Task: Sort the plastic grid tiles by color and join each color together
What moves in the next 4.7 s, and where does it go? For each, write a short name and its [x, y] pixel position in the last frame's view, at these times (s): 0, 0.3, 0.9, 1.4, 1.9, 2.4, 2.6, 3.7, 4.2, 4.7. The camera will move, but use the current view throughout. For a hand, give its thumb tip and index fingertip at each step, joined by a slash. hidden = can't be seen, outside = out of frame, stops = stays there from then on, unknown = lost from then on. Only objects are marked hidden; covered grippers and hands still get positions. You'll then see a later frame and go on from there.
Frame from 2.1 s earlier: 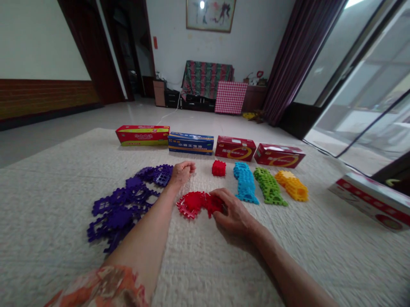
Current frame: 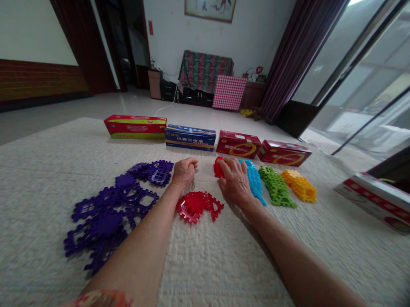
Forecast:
red square tile: [195, 203] [195, 203] [195, 203] [200, 204] [207, 184] [220, 172] [221, 171] [222, 165] stops
right hand: [223, 178]/[216, 162] [216, 189]/[211, 179] [217, 218]/[210, 202] [207, 211]/[198, 199] [217, 187]/[209, 184] [229, 174]/[224, 169] [229, 172]/[224, 169] [211, 212]/[199, 198] [206, 215]/[191, 205] [202, 224]/[187, 213]

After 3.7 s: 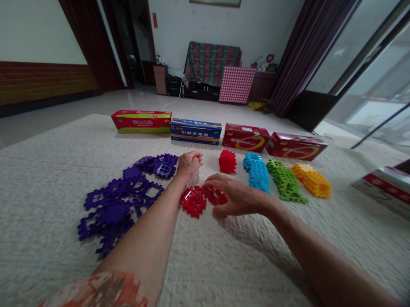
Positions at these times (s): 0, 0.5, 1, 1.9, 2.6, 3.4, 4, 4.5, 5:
red square tile: [193, 201] [193, 201] [199, 207] [226, 165] [228, 157] stops
red window grid tile: hidden hidden [188, 199] [188, 199] [188, 199] [188, 199] [225, 170] stops
right hand: [216, 205]/[203, 191] [210, 208]/[195, 197] [207, 216]/[191, 205] [225, 173]/[228, 162] [217, 181]/[213, 174] [198, 204]/[194, 206] [226, 170]/[216, 172] [234, 175]/[221, 171] [230, 171]/[219, 166]

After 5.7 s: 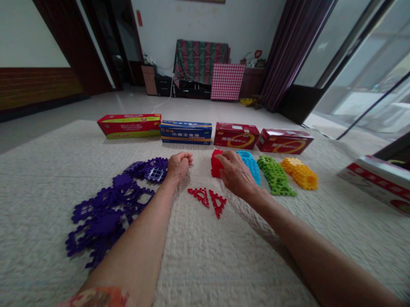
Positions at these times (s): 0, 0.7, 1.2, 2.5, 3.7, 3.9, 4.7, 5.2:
red triangular tile: [200, 195] [197, 193] [198, 195] [203, 197] [205, 190] [216, 172] [213, 175] [213, 175]
red triangular tile: [217, 203] [217, 203] [217, 203] [217, 203] [217, 203] [217, 203] [217, 203] [212, 192]
right hand: [222, 168]/[214, 162] [199, 197]/[203, 196] [203, 201]/[200, 190] [209, 200]/[202, 193] [209, 192]/[206, 184] [219, 177]/[216, 167] [224, 197]/[223, 193] [212, 200]/[214, 202]

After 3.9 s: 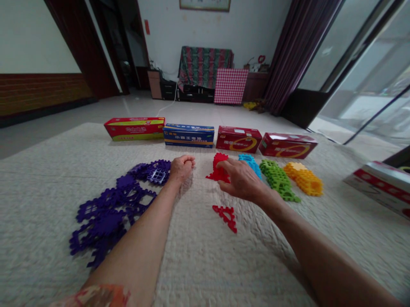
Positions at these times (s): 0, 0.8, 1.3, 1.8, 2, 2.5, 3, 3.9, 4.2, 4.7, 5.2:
red triangular tile: [226, 217] [226, 217] [212, 196] [213, 197] [214, 196] [220, 177] [218, 176] [212, 178] [219, 180] stops
pile of purple tiles: [116, 210] [116, 210] [116, 210] [116, 210] [116, 210] [116, 210] [116, 210] [116, 210] [116, 210] [116, 210] [125, 204]
left hand: [189, 164]/[195, 159] [189, 164]/[195, 159] [189, 164]/[195, 159] [189, 163]/[195, 159] [189, 163]/[194, 159] [190, 163]/[195, 159] [190, 164]/[195, 159] [190, 163]/[196, 159] [190, 163]/[196, 159] [173, 166]/[182, 161] [122, 171]/[129, 169]
right hand: [221, 180]/[217, 171] [225, 201]/[224, 197] [213, 203]/[215, 205] [229, 203]/[225, 198] [223, 201]/[207, 200] [226, 182]/[220, 181] [225, 176]/[220, 177] [214, 179]/[209, 178] [201, 193]/[202, 199] [204, 198]/[200, 202] [205, 199]/[199, 200]

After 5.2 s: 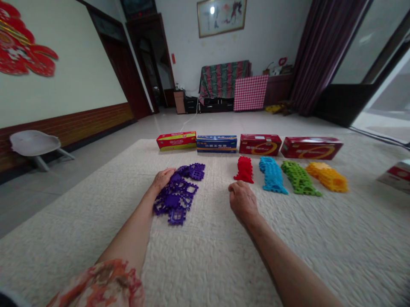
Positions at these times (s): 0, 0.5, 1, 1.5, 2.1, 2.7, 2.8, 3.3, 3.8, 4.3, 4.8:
pile of purple tiles: [177, 193] [182, 196] [188, 197] [189, 198] [190, 199] [190, 199] [190, 199] [191, 197] [191, 199] stops
left hand: [173, 171]/[176, 170] [184, 165]/[185, 169] [211, 171]/[211, 169] [171, 171]/[173, 172] [179, 178]/[182, 177] [181, 181]/[183, 180] [181, 181]/[184, 180] [182, 181]/[186, 180] [183, 178]/[188, 177] [183, 177]/[188, 177] [191, 171]/[194, 171]
right hand: [234, 191]/[229, 192] [233, 191]/[228, 192] [233, 191]/[228, 190] [232, 190]/[228, 188] [215, 196]/[215, 185] [216, 200]/[215, 188] [216, 200]/[215, 188] [216, 200]/[215, 188] [217, 199]/[214, 187] [215, 201]/[212, 189] [213, 203]/[207, 195]

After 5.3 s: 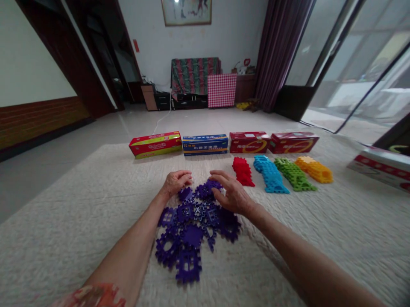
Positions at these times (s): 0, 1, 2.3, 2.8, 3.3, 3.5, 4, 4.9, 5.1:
purple square frame tile: hidden [212, 188] [212, 174] [214, 175] [215, 168] [214, 167] [214, 167] [214, 167] hidden
solid purple square tile: hidden hidden [213, 192] [213, 192] [213, 192] [213, 192] [212, 189] [216, 185] [216, 167]
right hand: [214, 191]/[208, 182] [215, 182]/[208, 180] [213, 175]/[208, 170] [216, 181]/[213, 177] [217, 171]/[212, 168] [220, 178]/[211, 174] [218, 191]/[209, 190] [218, 187]/[214, 182] [218, 173]/[215, 168]

